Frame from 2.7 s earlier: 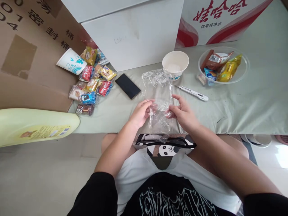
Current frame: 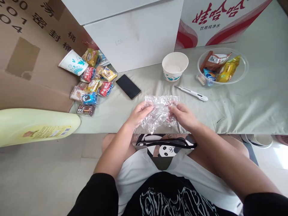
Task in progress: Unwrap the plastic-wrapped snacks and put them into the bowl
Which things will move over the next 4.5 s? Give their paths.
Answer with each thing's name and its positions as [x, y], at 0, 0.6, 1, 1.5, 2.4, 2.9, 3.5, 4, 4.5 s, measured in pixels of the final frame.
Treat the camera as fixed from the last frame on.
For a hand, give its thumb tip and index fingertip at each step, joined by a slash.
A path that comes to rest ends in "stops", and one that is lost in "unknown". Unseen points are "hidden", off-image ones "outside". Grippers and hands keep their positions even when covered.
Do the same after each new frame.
clear plastic wrap: [161, 113] [158, 112] [157, 103] [159, 65] hidden hidden hidden hidden hidden
blue snack packet: [90, 98] [90, 98] [90, 98] [90, 98] [90, 98] [87, 102] [141, 83] [156, 97] [142, 90]
clear plastic wrap: [91, 99] [91, 99] [91, 99] [91, 99] [91, 99] [88, 103] [139, 82] [157, 100] [144, 92]
left hand: [157, 108]/[154, 109] [150, 107]/[146, 106] [145, 103]/[143, 101] [166, 75]/[162, 76] [146, 93]/[141, 101] unknown
right hand: [165, 107]/[166, 109] [174, 106]/[172, 110] [169, 107]/[165, 104] [192, 88]/[188, 79] [177, 99]/[179, 100] [89, 107]/[81, 103] [132, 91]/[131, 85] [158, 98]/[156, 98] [184, 95]/[185, 90]

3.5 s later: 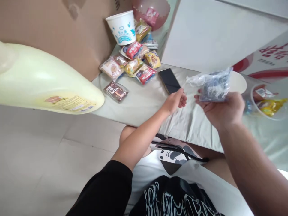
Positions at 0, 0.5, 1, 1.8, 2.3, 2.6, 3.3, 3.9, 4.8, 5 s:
blue snack packet: [215, 87] [206, 105] [189, 92] [196, 98] [191, 92] [199, 106] [197, 111] [207, 110] [200, 110] [200, 110]
clear plastic wrap: [212, 84] [207, 107] [189, 95] [196, 101] [190, 94] [201, 108] [196, 111] [191, 106] [202, 121] [201, 122]
white utility knife: [224, 112] [224, 112] [224, 110] [203, 111] [214, 107] [227, 107] stops
left hand: [188, 90]/[190, 101] [215, 113]/[218, 105] [195, 99]/[193, 89] [202, 100]/[195, 95] [196, 92]/[185, 91] [208, 115]/[202, 100] [208, 108]/[199, 102] [194, 101]/[194, 93] [210, 112]/[198, 115] [210, 117]/[204, 110]
right hand: [211, 92]/[207, 85] [215, 107]/[208, 106] [226, 111]/[227, 107] [211, 114]/[204, 115] [218, 111]/[212, 110] [212, 113]/[212, 104] [206, 115]/[205, 107] [233, 111]/[230, 105] [218, 117]/[209, 117] [233, 118]/[226, 119]

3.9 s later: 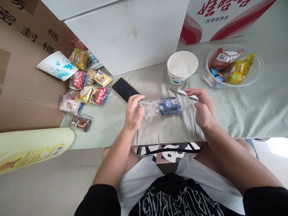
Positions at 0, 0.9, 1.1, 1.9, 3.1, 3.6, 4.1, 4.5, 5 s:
blue snack packet: [169, 107] [168, 106] [169, 106] [168, 108] [234, 68] stops
clear plastic wrap: [152, 110] [171, 121] [172, 122] [172, 120] [167, 126] [167, 117] [169, 107] [165, 101] [166, 110]
left hand: [145, 108]/[144, 99] [164, 114]/[157, 119] [173, 115]/[164, 110] [160, 105]/[155, 110] [150, 99]/[158, 103] [157, 107]/[155, 105] [129, 93]/[132, 94] [139, 101]/[138, 96] [138, 103]/[132, 93]
right hand: [189, 102]/[184, 96] [178, 113]/[171, 116] [192, 109]/[188, 112] [188, 108]/[183, 99] [174, 121]/[171, 114] [189, 99]/[183, 110] [207, 90]/[205, 87] [191, 106]/[195, 89] [196, 100]/[196, 90]

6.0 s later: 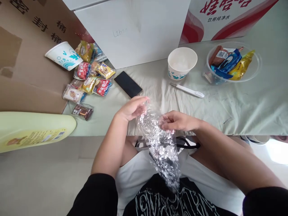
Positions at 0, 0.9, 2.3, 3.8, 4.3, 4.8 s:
clear plastic wrap: [158, 141] [167, 117] [161, 103] [187, 58] hidden hidden
dark brown cocoa snack packet: [82, 112] [82, 112] [82, 112] [82, 112] [84, 115] [103, 125]
clear plastic wrap: [83, 112] [83, 112] [83, 112] [83, 112] [85, 115] [102, 124]
left hand: [148, 94]/[148, 102] [156, 108]/[155, 108] [150, 99]/[145, 104] [183, 56]/[180, 62] [100, 114]/[88, 108] [106, 131]/[101, 125]
right hand: [161, 126]/[161, 125] [174, 103]/[179, 103] [174, 102]/[176, 104] [184, 94]/[182, 93] [170, 108]/[169, 106] [174, 105]/[172, 104]

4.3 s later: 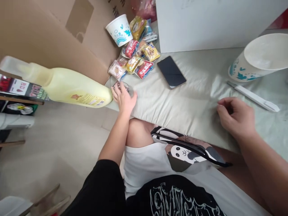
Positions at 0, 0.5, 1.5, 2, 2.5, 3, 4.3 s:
white utility knife: [254, 97] [254, 97] [243, 93] [272, 93] [263, 89] stops
dark brown cocoa snack packet: [122, 90] [147, 103] [204, 86] [205, 87] [206, 87] [217, 99] [202, 100]
clear plastic wrap: [124, 90] [150, 100] [210, 83] [213, 84] [214, 84] [218, 89] [205, 101]
left hand: [134, 94]/[126, 84] [148, 110]/[142, 102] [205, 94]/[194, 76] [203, 96]/[195, 77] [195, 88]/[193, 91] [194, 88]/[189, 88] [188, 121]/[186, 124]
right hand: [219, 109]/[218, 106] [228, 106]/[226, 105] [253, 98]/[244, 99] [282, 101]/[272, 100] [242, 101]/[237, 96] [222, 105]/[218, 102] [215, 113]/[216, 120]

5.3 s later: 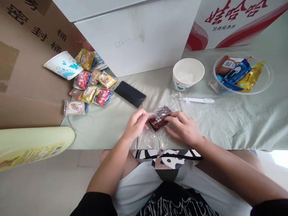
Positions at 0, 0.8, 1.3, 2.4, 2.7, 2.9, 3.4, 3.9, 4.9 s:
dark brown cocoa snack packet: [160, 118] [196, 104] [223, 70] stops
clear plastic wrap: [158, 127] [162, 123] [165, 123] [163, 116] [163, 114] [161, 113] [168, 115] [188, 124] [166, 112]
left hand: [149, 115]/[147, 120] [147, 110]/[143, 113] [151, 114]/[144, 116] [142, 103]/[136, 98] [141, 105]/[130, 92] [142, 106]/[129, 92] [143, 109]/[140, 102] [135, 106]/[132, 114] [140, 101]/[160, 106]
right hand: [167, 125]/[163, 121] [201, 102]/[212, 110] [229, 95]/[236, 82] [196, 96]/[196, 89] [191, 101]/[197, 85] [193, 101]/[191, 92] [200, 102]/[199, 98] [234, 106]/[222, 102] [166, 129]/[175, 131]

